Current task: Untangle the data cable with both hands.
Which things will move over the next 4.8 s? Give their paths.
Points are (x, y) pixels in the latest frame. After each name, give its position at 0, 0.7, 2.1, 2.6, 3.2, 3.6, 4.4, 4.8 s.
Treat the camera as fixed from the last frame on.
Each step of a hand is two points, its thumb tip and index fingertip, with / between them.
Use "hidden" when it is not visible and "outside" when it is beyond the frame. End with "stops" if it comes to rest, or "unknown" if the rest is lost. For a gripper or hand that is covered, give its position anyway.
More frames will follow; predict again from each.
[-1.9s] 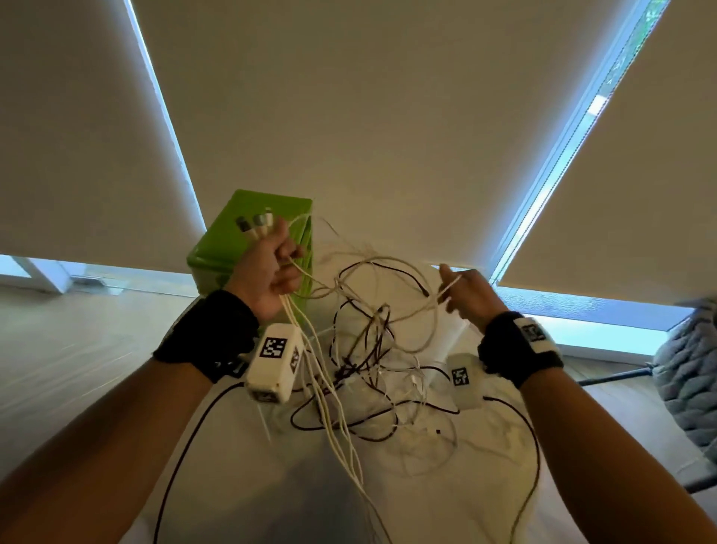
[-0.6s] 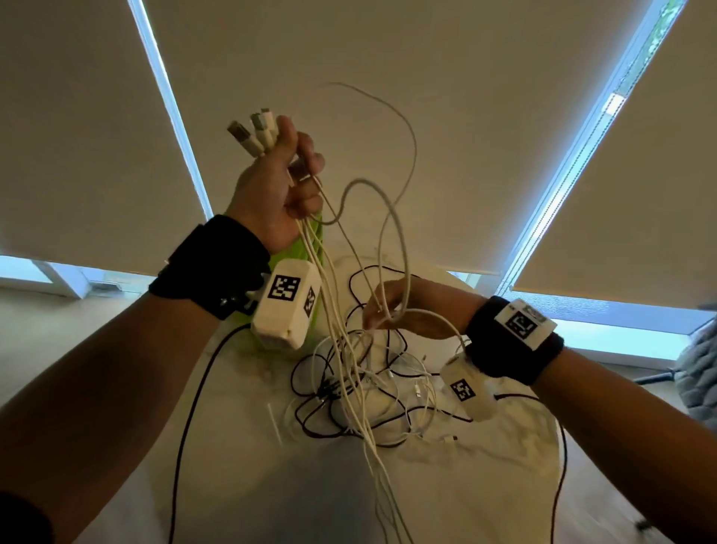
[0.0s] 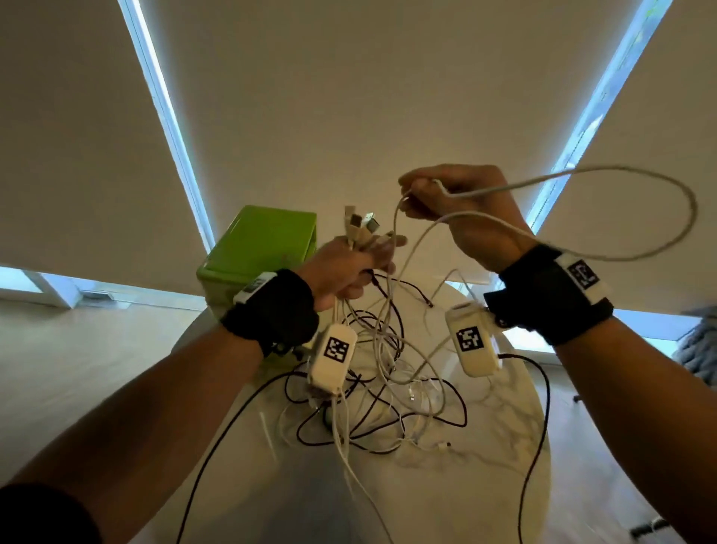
bundle of white USB cables: (350, 280) (288, 277) (433, 303) (461, 270) (440, 265) (538, 325) (506, 355) (545, 349)
left hand: (389, 249)/(404, 250) (315, 212)/(317, 221) (457, 233)/(461, 230) (514, 187)/(519, 211) (487, 294)/(479, 278) (563, 314)/(562, 318) (547, 274)/(536, 310) (554, 259)/(554, 307)
right hand: (417, 182)/(401, 180) (443, 317)/(439, 296) (533, 319)/(538, 340) (412, 344)/(408, 318) (584, 267)/(578, 278) (692, 368)/(661, 352) (637, 349)/(607, 320) (524, 373)/(523, 385)

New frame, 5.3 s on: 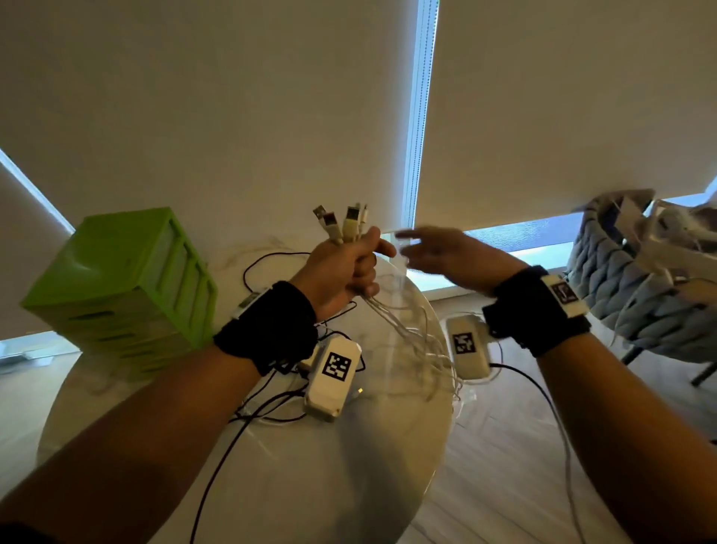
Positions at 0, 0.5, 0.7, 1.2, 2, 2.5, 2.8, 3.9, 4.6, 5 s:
bundle of white USB cables: (370, 301) (380, 304) (378, 278) (334, 245) (403, 278) (378, 255) (369, 251) (377, 234) (312, 272) (309, 341)
left hand: (376, 228)/(390, 254) (371, 229)/(388, 240) (362, 192)/(384, 222) (229, 133)/(257, 166) (411, 295)/(392, 292) (368, 265)/(378, 280) (365, 245)/(370, 269) (377, 234)/(379, 251) (329, 201)/(343, 225) (322, 283)/(309, 298)
right hand: (402, 269)/(392, 240) (318, 212)/(313, 232) (356, 191)/(345, 180) (445, 323)/(457, 335) (407, 276)/(419, 291) (433, 261)/(419, 272) (424, 272)/(425, 268) (398, 259)/(399, 264) (544, 337)/(535, 320) (291, 246)/(288, 233)

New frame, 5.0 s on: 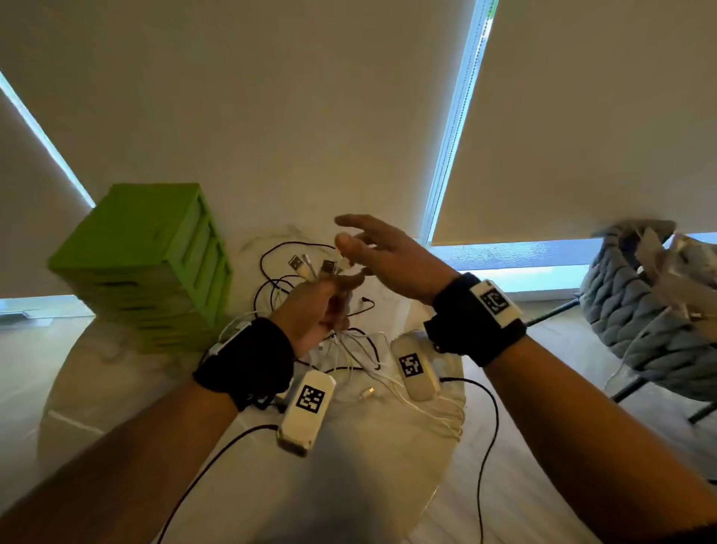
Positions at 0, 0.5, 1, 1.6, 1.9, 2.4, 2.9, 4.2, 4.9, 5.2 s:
bundle of white USB cables: (342, 337) (240, 375) (202, 385) (208, 387) (223, 384) (229, 374) (244, 352) (246, 318) (254, 284) (231, 279)
left hand: (359, 279)/(348, 293) (245, 332)/(248, 323) (207, 308)/(210, 335) (211, 317)/(217, 338) (243, 330)/(235, 336) (256, 340)/(256, 318) (246, 306)/(260, 297) (266, 249)/(283, 261) (290, 278)/(285, 282) (261, 251)/(265, 265)
right hand: (338, 238)/(332, 225) (197, 296)/(210, 308) (292, 348)/(299, 365) (346, 388)/(354, 391) (306, 347)/(305, 354) (261, 301)/(243, 304) (248, 304)/(254, 302) (273, 260)/(267, 238) (273, 245)/(276, 259) (251, 246)/(256, 217)

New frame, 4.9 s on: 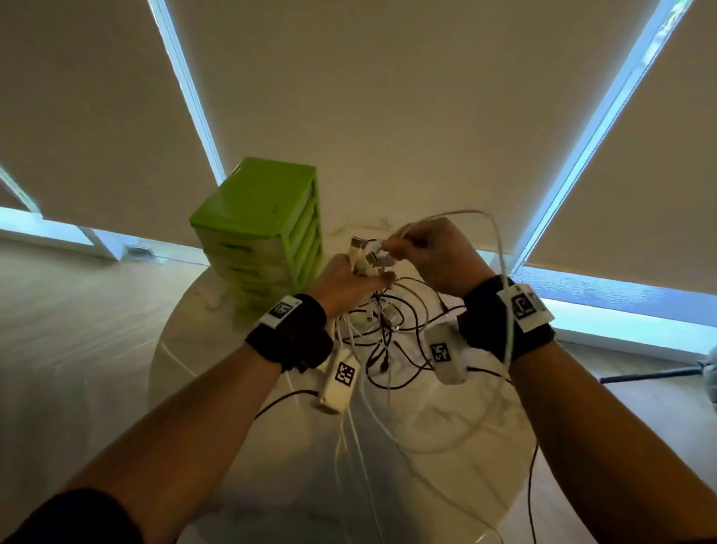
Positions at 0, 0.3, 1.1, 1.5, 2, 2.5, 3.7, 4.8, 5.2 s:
bundle of white USB cables: (358, 275) (339, 265) (329, 293) (388, 337) (540, 380) (570, 367) (385, 367) (302, 375) (306, 344)
left hand: (392, 276)/(388, 279) (369, 244)/(371, 259) (366, 261)/(380, 272) (454, 267)/(426, 304) (590, 272)/(552, 328) (648, 300)/(608, 329) (390, 305)/(398, 320) (327, 322)/(336, 335) (327, 302)/(328, 299)
right hand: (386, 242)/(385, 256) (367, 239)/(374, 211) (394, 304)/(389, 323) (589, 366)/(577, 341) (510, 424)/(515, 451) (596, 460)/(598, 479) (348, 274)/(345, 293) (375, 391)/(377, 395) (400, 253)/(393, 265)

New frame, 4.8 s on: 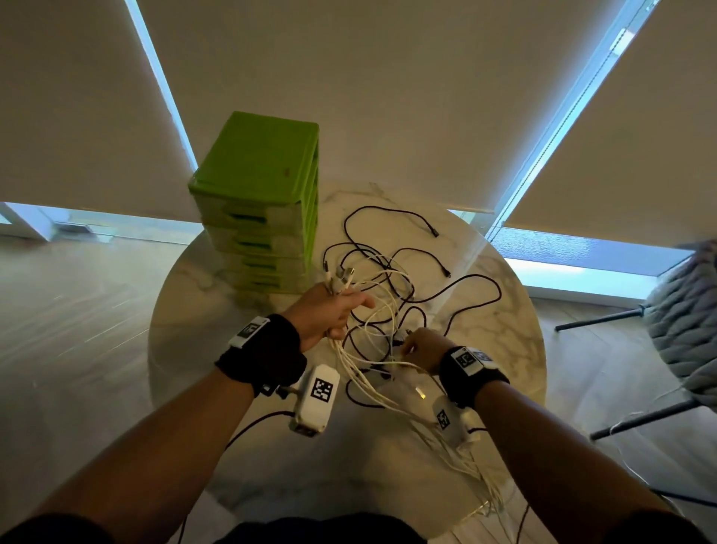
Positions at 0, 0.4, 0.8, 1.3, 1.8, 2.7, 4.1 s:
bundle of white USB cables: (342, 350) (343, 318) (375, 302) (359, 276) (382, 271) (382, 279) (299, 253)
left hand: (363, 294)/(372, 306) (363, 273)/(363, 269) (389, 281)/(398, 259) (344, 206)/(364, 230) (398, 190)/(396, 220) (408, 200)/(411, 229) (306, 146)/(326, 170)
right hand: (400, 358)/(401, 362) (447, 216)/(439, 229) (383, 253)/(381, 246) (392, 264)/(394, 284) (402, 180)/(384, 154) (399, 190)/(382, 165) (412, 266)/(415, 267)

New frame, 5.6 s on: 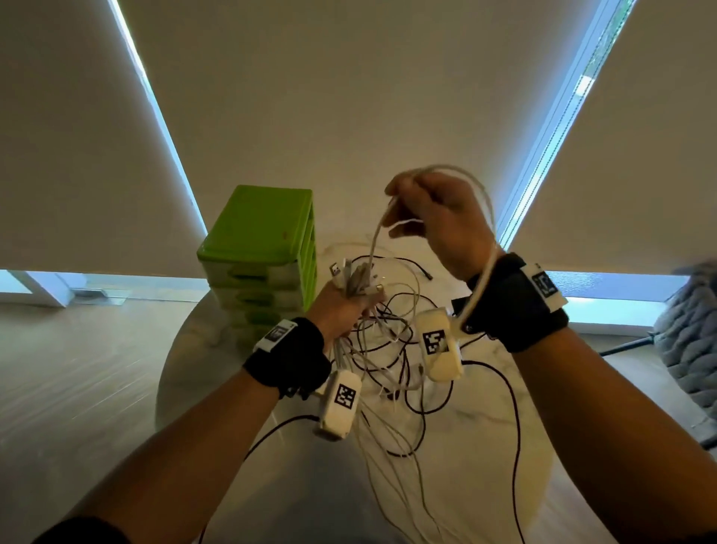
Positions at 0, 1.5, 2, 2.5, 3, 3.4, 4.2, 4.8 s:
bundle of white USB cables: (350, 320) (416, 331) (538, 333) (555, 326) (541, 339) (529, 361) (451, 306) (404, 304)
left hand: (384, 289)/(378, 297) (430, 249)/(435, 284) (570, 283)/(572, 327) (571, 263)/(583, 307) (534, 261)/(537, 294) (531, 297)/(544, 317) (440, 240)/(448, 279) (354, 219)/(357, 251)
right hand: (401, 183)/(385, 196) (504, 319)/(494, 304) (521, 359)/(530, 382) (615, 418)/(619, 427) (582, 358)/(574, 347) (513, 262)/(499, 275) (453, 324)/(441, 310) (467, 348)/(461, 368)

